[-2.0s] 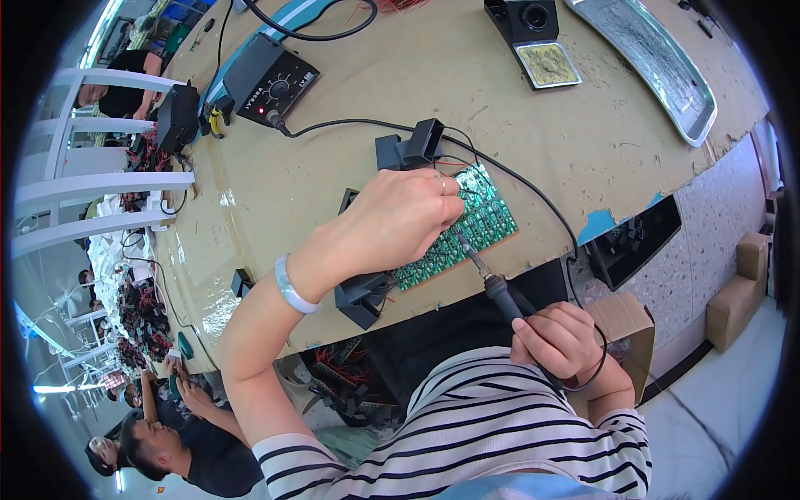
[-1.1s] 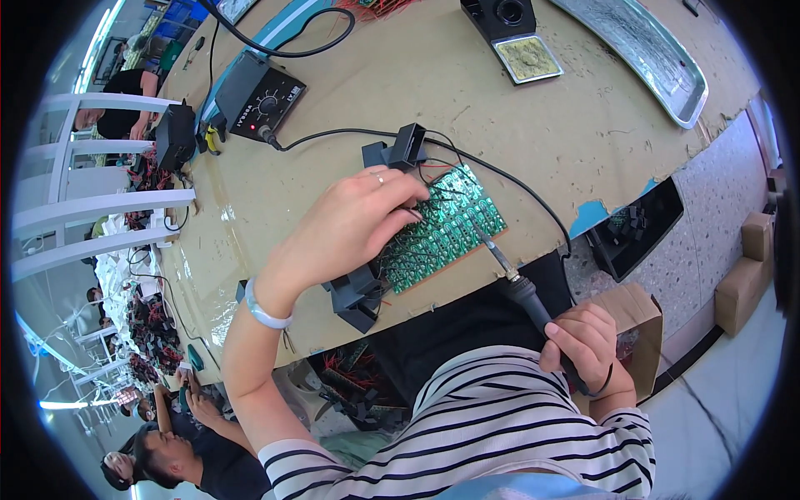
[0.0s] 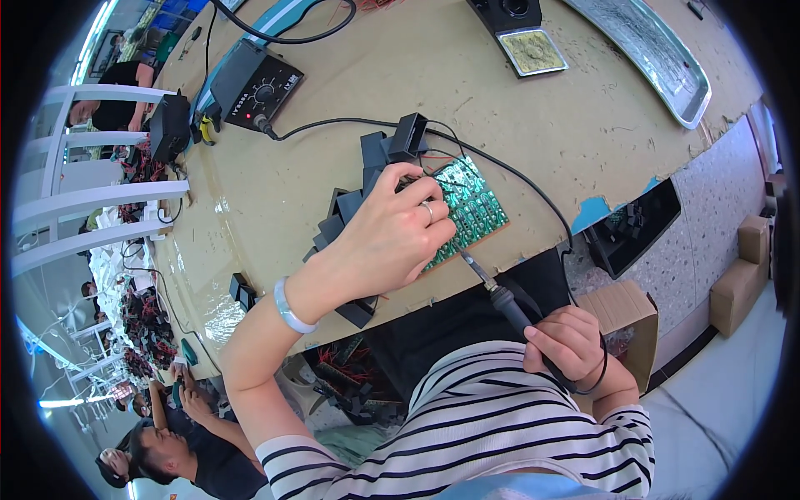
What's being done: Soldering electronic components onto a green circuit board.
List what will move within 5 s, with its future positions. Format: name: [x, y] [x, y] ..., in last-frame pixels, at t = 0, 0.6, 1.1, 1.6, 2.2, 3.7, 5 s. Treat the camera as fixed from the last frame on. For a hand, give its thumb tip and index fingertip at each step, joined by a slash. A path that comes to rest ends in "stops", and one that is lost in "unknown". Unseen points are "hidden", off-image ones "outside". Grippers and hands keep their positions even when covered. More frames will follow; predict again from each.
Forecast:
soldering iron: [509, 307] [507, 317] [535, 300] [555, 295] [553, 290] [530, 288] [526, 281]
small black plastic case with wire: [248, 297] [248, 297] [248, 297] [248, 297] [256, 266] hidden hidden
right hand: [529, 334]/[529, 327] [527, 345]/[529, 341] [551, 338]/[554, 331] [569, 330]/[571, 320] [572, 327]/[573, 318] [549, 324]/[551, 313] [543, 316]/[547, 307]

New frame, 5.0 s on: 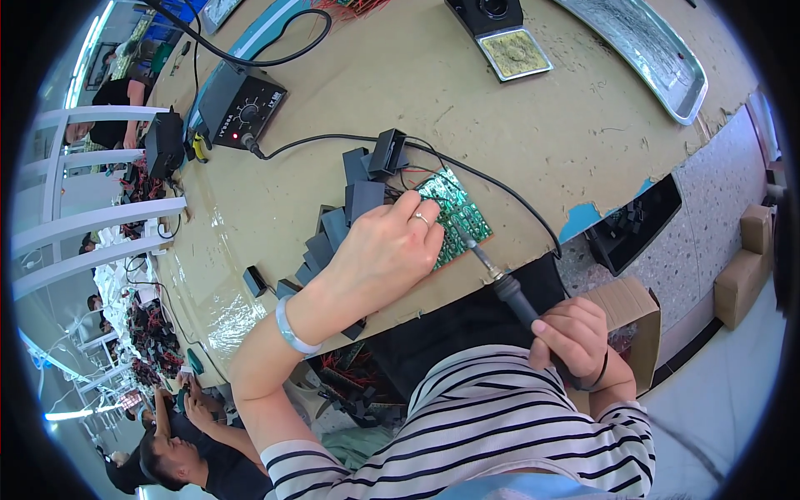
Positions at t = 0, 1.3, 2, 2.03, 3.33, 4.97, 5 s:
soldering iron: [512, 295] [564, 287] [511, 312] [510, 312] [507, 315] [546, 305] [547, 305]
left hand: [415, 247]/[417, 238] [434, 217]/[434, 208] [432, 246]/[432, 247] [432, 246]/[432, 247] [426, 249]/[423, 250] stops
right hand: [531, 330]/[533, 321] [580, 313]/[580, 303] [534, 342]/[533, 335] [533, 341]/[532, 334] [528, 343]/[529, 339] [566, 338]/[569, 331] [567, 338]/[570, 331]

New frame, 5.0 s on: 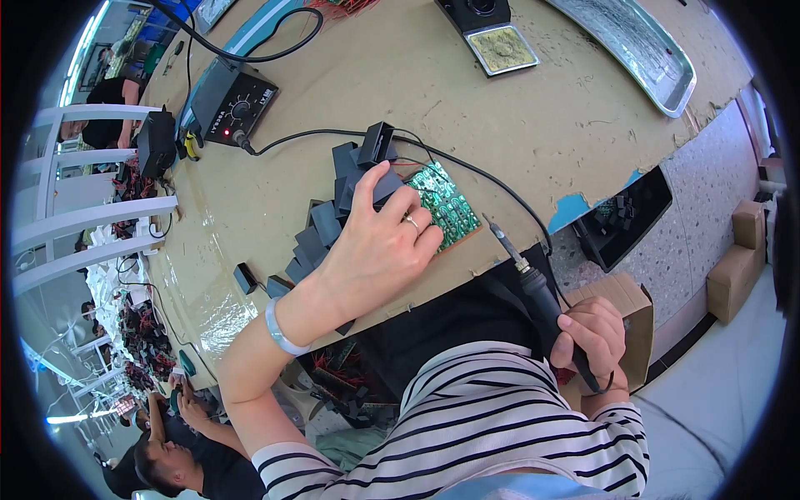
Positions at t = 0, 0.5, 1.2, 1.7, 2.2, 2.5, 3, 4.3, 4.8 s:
soldering iron: [538, 291] [550, 278] [543, 281] [545, 284] [523, 286] [507, 281] [495, 275] [520, 286] [506, 297]
small black plastic case with wire: [388, 187] [378, 174] stops
small black plastic case with wire: [278, 286] [278, 286] [278, 286] [285, 315] hidden hidden hidden hidden hidden
left hand: [416, 243]/[413, 240] [237, 279]/[236, 259] [306, 317]/[302, 307] [292, 317]/[292, 309] [397, 228]/[413, 215] [406, 221]/[422, 209] [405, 227]/[418, 212] [407, 233]/[424, 216] [417, 245]/[430, 234]
right hand: [559, 325]/[562, 317] [570, 317]/[574, 305] [567, 321]/[568, 308] [566, 323]/[571, 313] [545, 319]/[548, 311] [533, 312]/[535, 303] [519, 306]/[518, 296] [542, 325]/[543, 315] [528, 327]/[529, 321]

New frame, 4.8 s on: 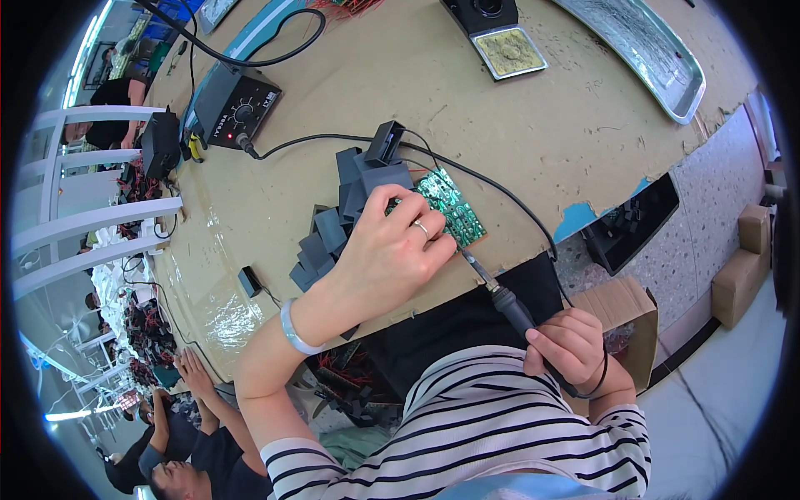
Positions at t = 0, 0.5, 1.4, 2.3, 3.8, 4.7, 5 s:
soldering iron: [510, 306] [509, 306] [535, 301] [533, 304] [513, 280] [503, 287] [531, 284]
left hand: [422, 253]/[436, 242] [434, 247]/[432, 246] [422, 254]/[436, 230] [266, 291]/[265, 289] [419, 213]/[420, 200] [428, 215]/[426, 206] unknown
right hand: [531, 336]/[532, 331] [531, 336]/[532, 332] [556, 335]/[560, 327] [557, 338]/[561, 330] [538, 307]/[539, 299] [522, 320]/[524, 314] [548, 324]/[551, 314]

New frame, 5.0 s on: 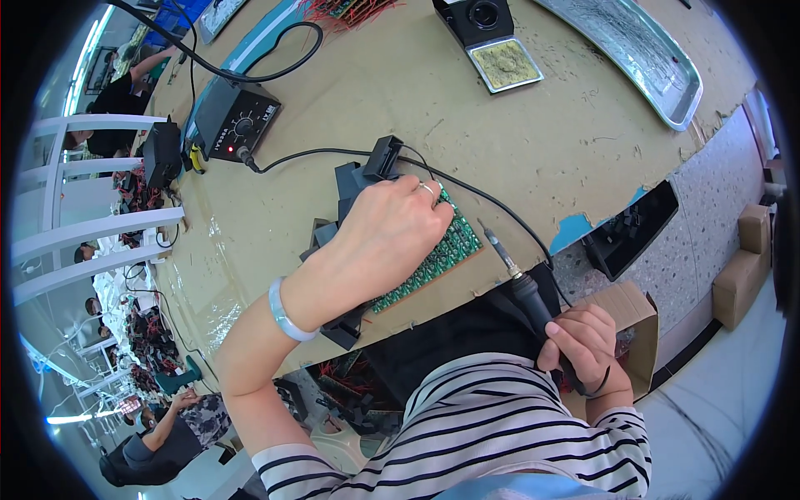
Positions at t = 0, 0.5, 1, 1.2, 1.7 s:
soldering iron: [528, 295] [531, 299] [525, 310] [522, 311] [515, 310]

